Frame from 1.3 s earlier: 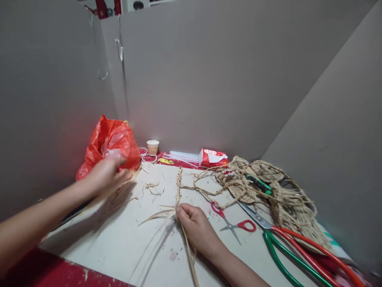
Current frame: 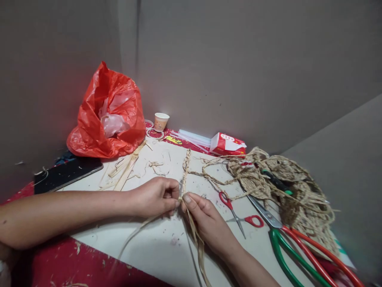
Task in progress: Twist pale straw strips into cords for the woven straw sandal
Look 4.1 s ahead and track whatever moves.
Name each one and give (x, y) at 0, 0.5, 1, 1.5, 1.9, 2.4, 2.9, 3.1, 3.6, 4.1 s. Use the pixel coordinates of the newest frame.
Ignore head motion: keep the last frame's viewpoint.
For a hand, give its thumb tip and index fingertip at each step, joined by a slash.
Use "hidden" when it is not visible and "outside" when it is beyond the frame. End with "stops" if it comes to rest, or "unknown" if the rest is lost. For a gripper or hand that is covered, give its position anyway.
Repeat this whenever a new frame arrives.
pale straw strip: (145, 224) (129, 211) (139, 215) (140, 218) (140, 212) (141, 209) (144, 228) stops
right hand: (183, 195)/(187, 213) (182, 195)/(186, 214) (184, 195)/(189, 215) (183, 199)/(186, 213) (182, 205)/(190, 217) (182, 208)/(183, 220) (181, 210)/(187, 229) (176, 218)/(179, 235) (167, 239)/(178, 257) (174, 204)/(173, 211)

